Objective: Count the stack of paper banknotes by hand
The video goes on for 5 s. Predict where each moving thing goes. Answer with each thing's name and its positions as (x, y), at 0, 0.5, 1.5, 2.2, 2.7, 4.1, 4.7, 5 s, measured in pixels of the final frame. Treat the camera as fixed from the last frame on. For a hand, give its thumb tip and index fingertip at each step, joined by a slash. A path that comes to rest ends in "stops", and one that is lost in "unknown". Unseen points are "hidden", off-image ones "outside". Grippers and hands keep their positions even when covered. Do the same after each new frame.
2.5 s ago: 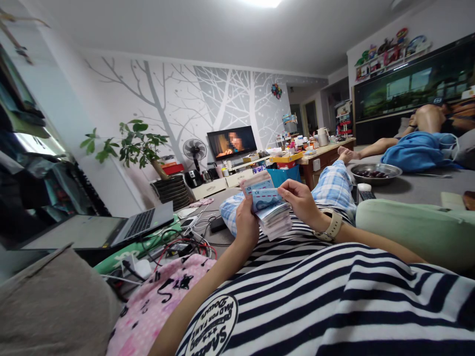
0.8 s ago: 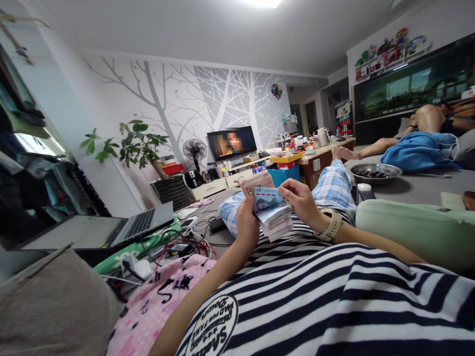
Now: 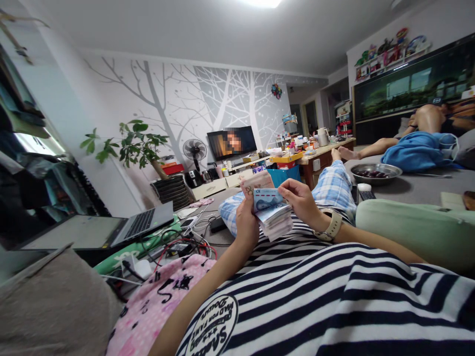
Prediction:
left hand: (249, 190)/(261, 197) (251, 190)/(262, 197) (253, 192)/(262, 200) (258, 195)/(260, 190) (255, 194)/(261, 192) (261, 209)/(259, 206) (259, 196)/(261, 191) (258, 195)/(263, 191)

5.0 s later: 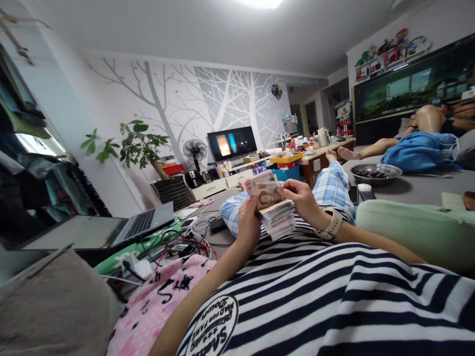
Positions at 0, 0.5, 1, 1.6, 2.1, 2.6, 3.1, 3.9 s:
left hand: (259, 195)/(264, 192) (259, 201)/(264, 202) (257, 205)/(264, 200) (256, 203)/(265, 202) (255, 198)/(262, 198) (261, 196)/(263, 193) (255, 194)/(264, 197) (256, 195)/(264, 196)

